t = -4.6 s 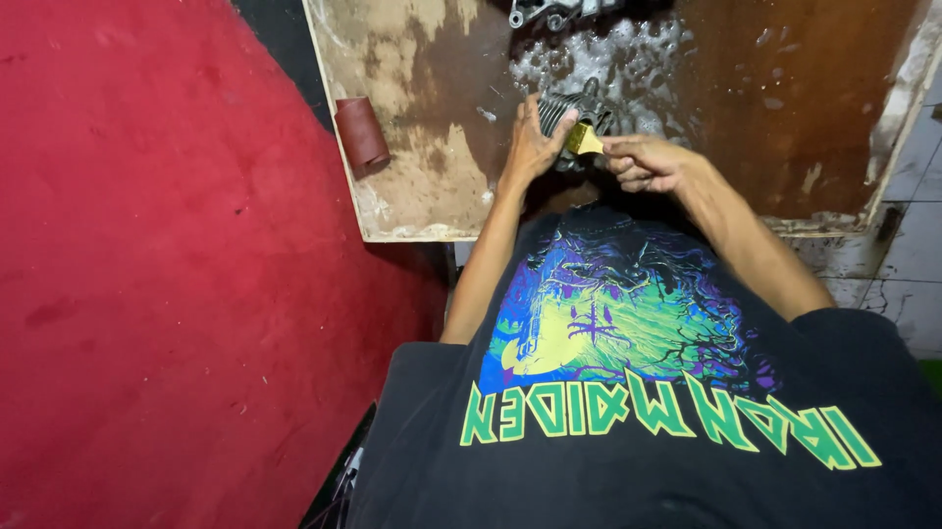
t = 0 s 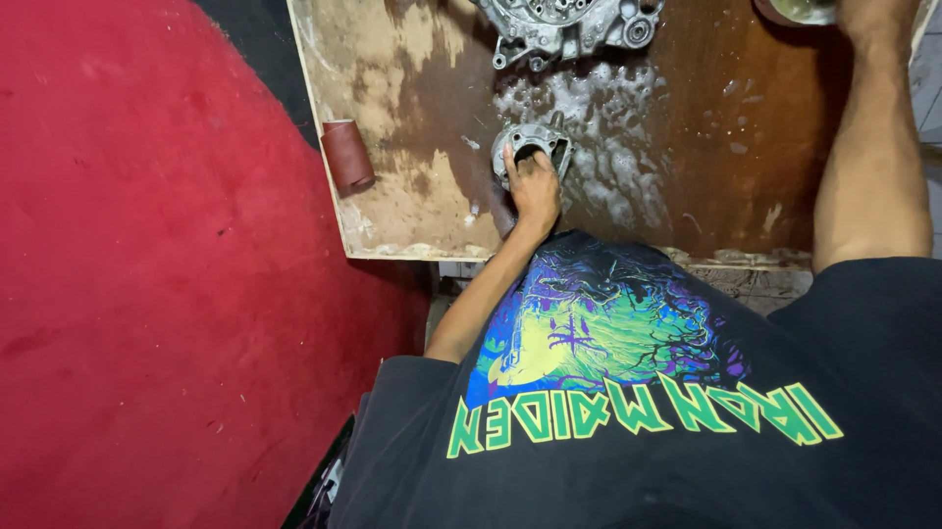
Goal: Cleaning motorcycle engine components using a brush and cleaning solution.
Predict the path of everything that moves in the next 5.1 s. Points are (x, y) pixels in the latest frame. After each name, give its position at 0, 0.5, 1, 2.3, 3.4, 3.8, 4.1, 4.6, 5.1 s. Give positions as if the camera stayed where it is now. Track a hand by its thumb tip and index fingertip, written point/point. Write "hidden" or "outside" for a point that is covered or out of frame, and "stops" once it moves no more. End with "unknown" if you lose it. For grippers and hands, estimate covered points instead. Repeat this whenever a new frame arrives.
yellow paintbrush with red tip: hidden hidden (921, 1) hidden (601, 137) (604, 136) (605, 134) (599, 152) (603, 161)
left hand: (540, 168)/(537, 169) (561, 163)/(527, 156) (554, 176)/(519, 157) (501, 149)/(504, 145) (548, 150)/(525, 138) (557, 157)/(532, 144) (554, 157)/(536, 147) (557, 151)/(533, 142) (566, 165)/(546, 143)

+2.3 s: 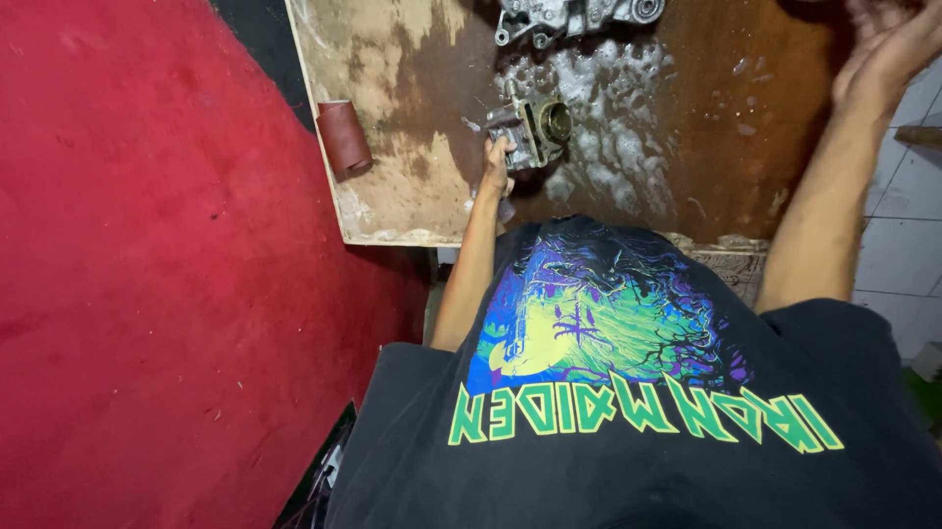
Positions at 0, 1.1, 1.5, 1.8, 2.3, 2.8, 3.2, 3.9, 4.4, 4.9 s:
finned metal engine cylinder block: (527, 132) (539, 131) (541, 132) (536, 133) (539, 126) (550, 134) (538, 133) (536, 128) (536, 132) (542, 127)
yellow paintbrush with red tip: hidden (606, 123) (609, 122) (610, 120) (603, 138) (607, 148) (601, 142) (590, 149) (598, 149) (596, 131)
left hand: (502, 133)/(505, 128) (551, 135)/(527, 122) (560, 143)/(535, 129) (558, 143)/(539, 132) (561, 137)/(536, 127) (570, 152)/(549, 128) (559, 144)/(539, 129) (549, 140)/(529, 120) (552, 141)/(536, 124) (555, 136)/(543, 123)
right hand: (926, 6)/outside (588, 133)/(579, 117) (599, 122)/(595, 120) (604, 122)/(613, 107) (632, 151)/(592, 131) (616, 143)/(610, 157) (623, 153)/(598, 134) (603, 151)/(595, 170) (608, 158)/(602, 160) (614, 140)/(594, 120)

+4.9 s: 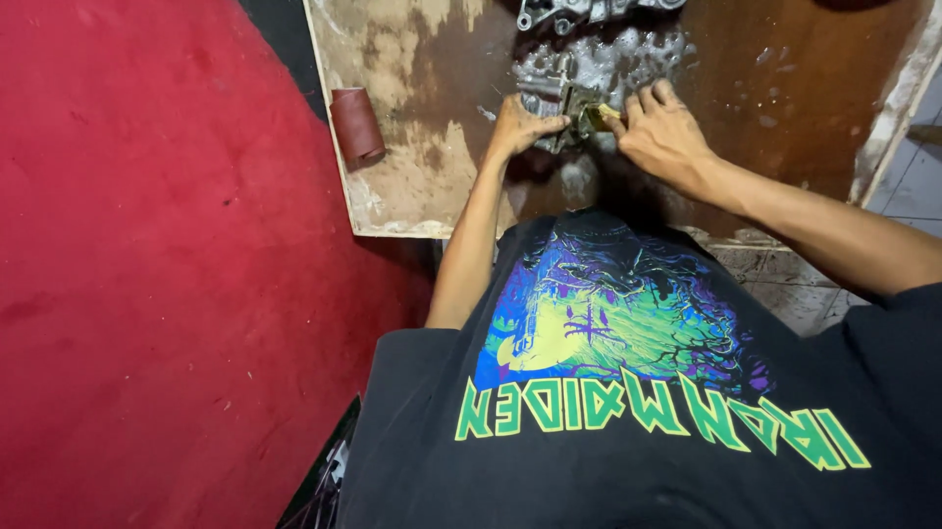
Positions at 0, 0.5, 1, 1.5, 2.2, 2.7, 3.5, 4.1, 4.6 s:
yellow paintbrush with red tip: (609, 118) (600, 129) (597, 136) (607, 129) (603, 140) (648, 113) (636, 111) (608, 184) (613, 117)
left hand: (566, 122)/(554, 109) (565, 129)/(550, 114) (561, 128)/(548, 109) (566, 130)/(553, 114) (553, 131)/(545, 107) (563, 130)/(539, 114) (573, 120)/(538, 112) (575, 104)/(548, 108) (563, 99)/(526, 121)
right hand: (628, 127)/(607, 106) (618, 140)/(604, 132) (606, 137)/(599, 145) (631, 141)/(616, 125) (619, 140)/(614, 148) (655, 127)/(643, 125) (646, 128)/(641, 106) (628, 190)/(629, 184) (616, 115)/(620, 104)

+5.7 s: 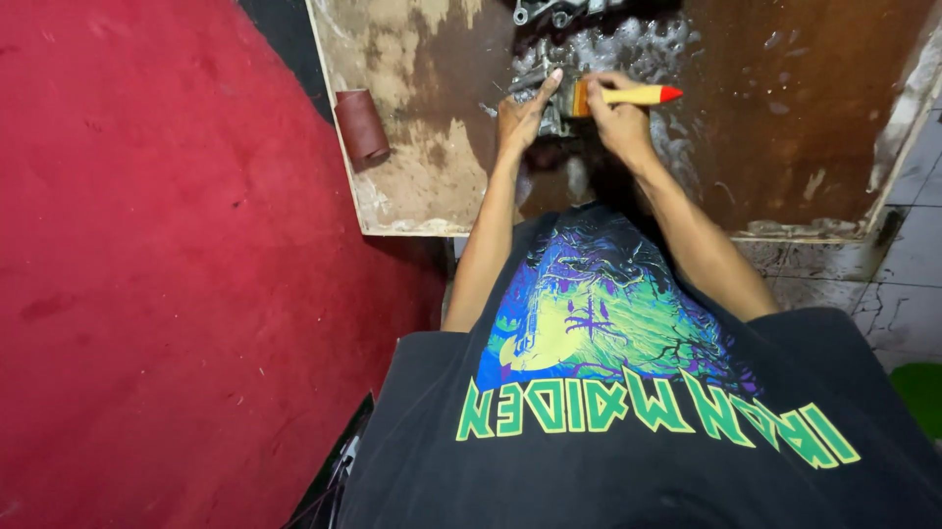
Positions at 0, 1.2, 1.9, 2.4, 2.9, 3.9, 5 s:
finned metal engine cylinder block: (546, 107) (553, 110) (554, 117) (558, 124) (562, 129) (548, 129) (543, 118)
yellow paintbrush with red tip: (618, 97) (625, 118) (616, 72) (627, 65) (610, 26) (639, 90) (593, 136)
left hand: (557, 82)/(529, 97) (512, 71)/(523, 100) (516, 77)/(523, 105) (522, 81)/(532, 116) (542, 86)/(547, 106) (562, 116)/(510, 94) (538, 85)/(492, 95)
right hand: (590, 87)/(587, 84) (603, 119)/(603, 113) (598, 61)/(593, 61) (615, 54)/(609, 58) (592, 37)/(597, 38) (615, 80)/(622, 78) (565, 124)/(577, 131)

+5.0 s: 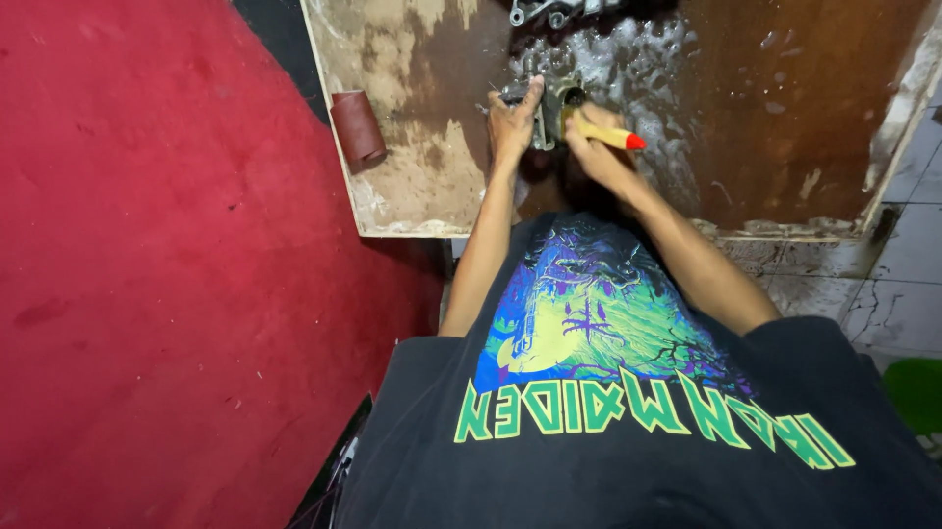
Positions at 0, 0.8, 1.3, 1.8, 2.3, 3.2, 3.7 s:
finned metal engine cylinder block: (546, 113) (549, 100) (547, 94) (537, 109) (524, 121) (525, 109) (536, 109)
yellow paintbrush with red tip: (598, 132) (622, 135) (616, 155) (632, 134) (594, 93) (605, 90) (615, 71)
left hand: (541, 80)/(494, 89) (527, 64)/(494, 83) (528, 59)/(481, 82) (508, 75)/(495, 85) (533, 107)/(520, 100) (529, 107)/(487, 89) (539, 106)/(495, 84)
right hand: (569, 119)/(581, 126) (606, 137)/(595, 105) (595, 153)/(586, 123) (609, 123)/(612, 123) (567, 85)/(566, 70) (575, 99)/(576, 90) (580, 76)/(581, 64)

